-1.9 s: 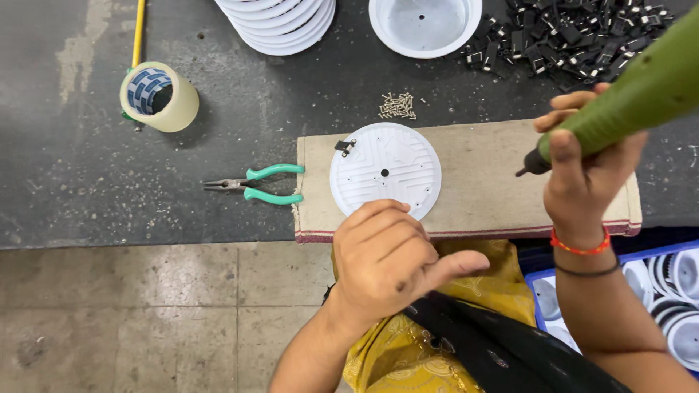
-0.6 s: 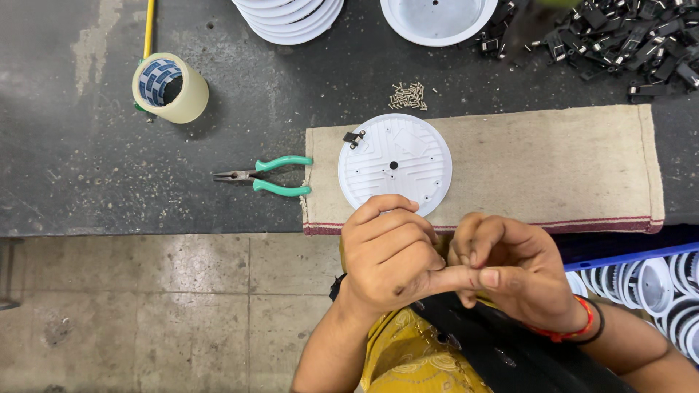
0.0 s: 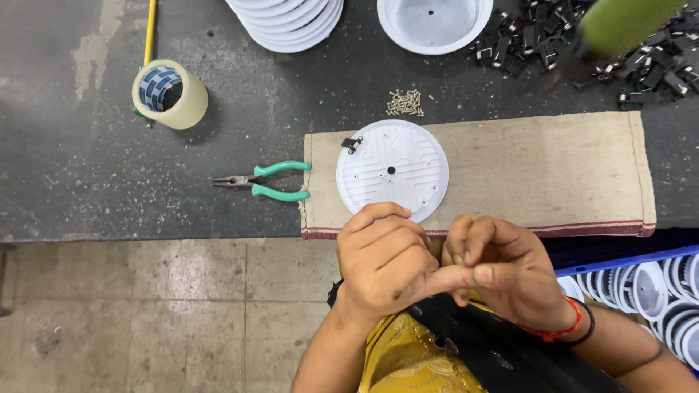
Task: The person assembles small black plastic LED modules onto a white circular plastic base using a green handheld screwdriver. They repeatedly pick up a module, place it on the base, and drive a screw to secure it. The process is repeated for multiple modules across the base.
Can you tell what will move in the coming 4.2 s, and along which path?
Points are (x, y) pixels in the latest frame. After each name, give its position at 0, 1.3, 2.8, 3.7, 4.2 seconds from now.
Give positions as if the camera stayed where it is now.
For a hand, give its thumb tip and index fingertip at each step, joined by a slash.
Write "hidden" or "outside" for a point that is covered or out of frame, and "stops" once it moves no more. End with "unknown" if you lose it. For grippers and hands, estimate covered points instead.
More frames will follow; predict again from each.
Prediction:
green electric screwdriver: (623, 24) (623, 24) (688, 95) (543, 116) (537, 112)
left hand: (481, 277)/(420, 269) (421, 211)/(360, 154) (416, 218)/(358, 151) (408, 212)/(358, 163) (374, 186)/(353, 166)
right hand: (483, 269)/(473, 262) (486, 80)/(485, 67) (611, 5)/outside (448, 149)/(468, 130) (441, 153)/(462, 135)

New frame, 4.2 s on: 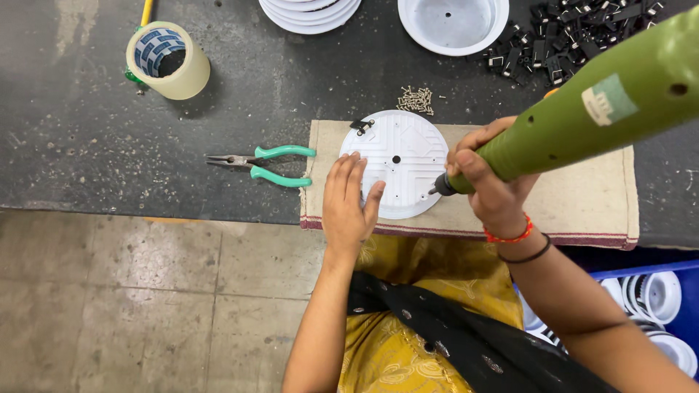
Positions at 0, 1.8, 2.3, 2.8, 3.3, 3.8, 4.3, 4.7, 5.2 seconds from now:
green electric screwdriver: (579, 118) hidden hidden hidden outside stops
small black clip module: hidden hidden hidden hidden (525, 98) (460, 210) (455, 215) stops

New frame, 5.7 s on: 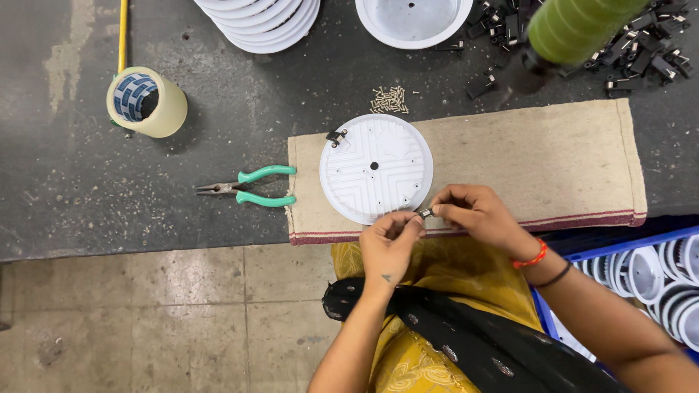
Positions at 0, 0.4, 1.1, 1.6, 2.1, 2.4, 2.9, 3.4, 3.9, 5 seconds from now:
small black clip module: (428, 213) (433, 216) (432, 239) (432, 255) (422, 199) (419, 196) (417, 206) (412, 201) (407, 197) (402, 200)
left hand: (415, 219)/(417, 217) (413, 224)/(422, 225) (417, 245)/(423, 237) (421, 263)/(425, 248) (409, 195)/(389, 175) (407, 186)/(394, 159) (398, 187)/(395, 164) (400, 174)/(390, 152) (400, 191)/(392, 176) (399, 197)/(390, 196)
right hand: (436, 209)/(432, 211) (441, 227)/(436, 219) (444, 251)/(437, 243) (444, 262)/(443, 255) (419, 215)/(432, 205) (413, 209)/(431, 204) (421, 220)/(439, 212) (417, 173)/(409, 164) (418, 195)/(406, 187) (413, 189)/(399, 184)

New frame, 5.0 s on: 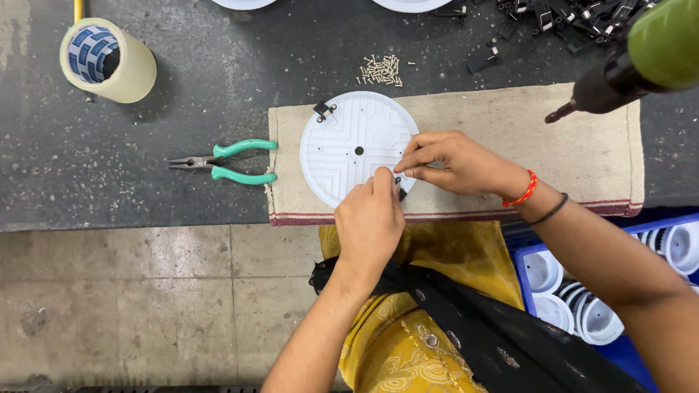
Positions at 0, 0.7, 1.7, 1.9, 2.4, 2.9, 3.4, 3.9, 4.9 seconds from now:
left hand: (397, 186)/(388, 185) (393, 187)/(387, 182) (392, 177)/(398, 160) (393, 181)/(400, 159) (399, 184)/(391, 179) (397, 186)/(386, 184) (397, 188)/(385, 179) stops
right hand: (412, 177)/(397, 171) (407, 184)/(400, 179) (411, 229)/(404, 212) (402, 222)/(398, 209) (425, 190)/(424, 181) (413, 65)/(414, 59) (416, 91)/(418, 85) (414, 180)/(411, 170) (404, 189)/(404, 183)

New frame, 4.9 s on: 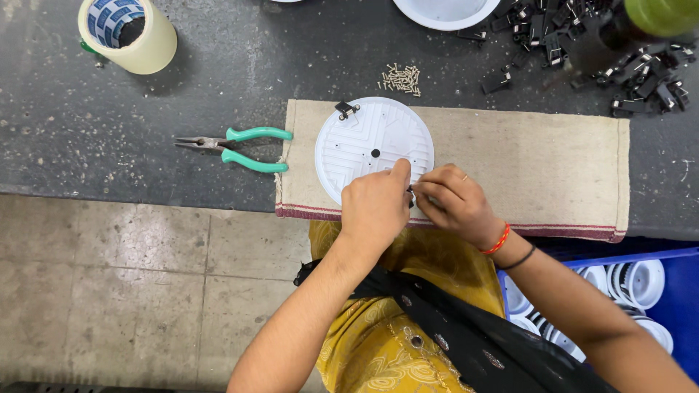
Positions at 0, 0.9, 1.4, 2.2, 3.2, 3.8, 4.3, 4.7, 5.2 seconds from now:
green electric screwdriver: (650, 16) (650, 16) (618, 73) (586, 130) (580, 130) (585, 62) outside outside outside
left hand: (408, 194)/(399, 180) (407, 192)/(400, 179) (409, 191)/(401, 181) (409, 190)/(402, 178) (412, 191)/(403, 181) (392, 192)/(382, 179) (397, 196)/(391, 180) (406, 188)/(398, 177) (405, 190)/(397, 179)
right hand: (417, 195)/(420, 188) (446, 171)/(436, 166) unknown

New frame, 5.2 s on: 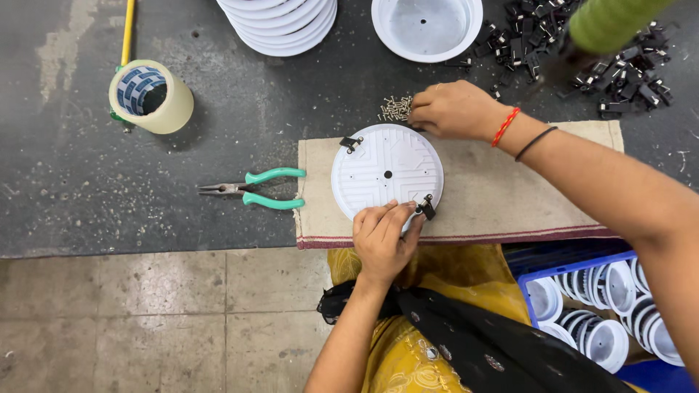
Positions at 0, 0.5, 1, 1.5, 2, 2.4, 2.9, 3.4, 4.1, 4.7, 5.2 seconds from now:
green electric screwdriver: (606, 24) (606, 24) (606, 24) (581, 90) (561, 141) (558, 149) (556, 153) (559, 173) (589, 72) (678, 93) (678, 93)
white circular plastic base: (388, 175) (388, 175) (388, 175) (388, 175) (388, 175) (388, 175) (388, 175) (388, 175) (392, 193) (404, 208) (413, 238)
small black clip module: (426, 207) (426, 207) (426, 207) (426, 207) (426, 207) (426, 207) (426, 207) (426, 207) (439, 214) (455, 226) (460, 271)
small silver screw: (428, 198) (428, 198) (428, 198) (428, 198) hidden hidden hidden hidden (439, 204) (452, 217) hidden
small silver screw: hidden hidden (419, 209) (417, 209) (417, 209) (418, 208) (419, 209) (420, 210) (433, 214) (439, 227) hidden
left hand: (419, 214)/(411, 206) (417, 216)/(403, 202) (418, 215)/(405, 201) (426, 214)/(395, 190) (427, 213)/(397, 190) (427, 214)/(397, 190) (428, 214)/(397, 190) (427, 213)/(398, 191) (414, 250)/(413, 212) (440, 291)/(427, 233) (479, 344)/(436, 255)
right hand: (421, 127)/(417, 123) (432, 217)/(427, 209) (429, 217)/(422, 206) unknown

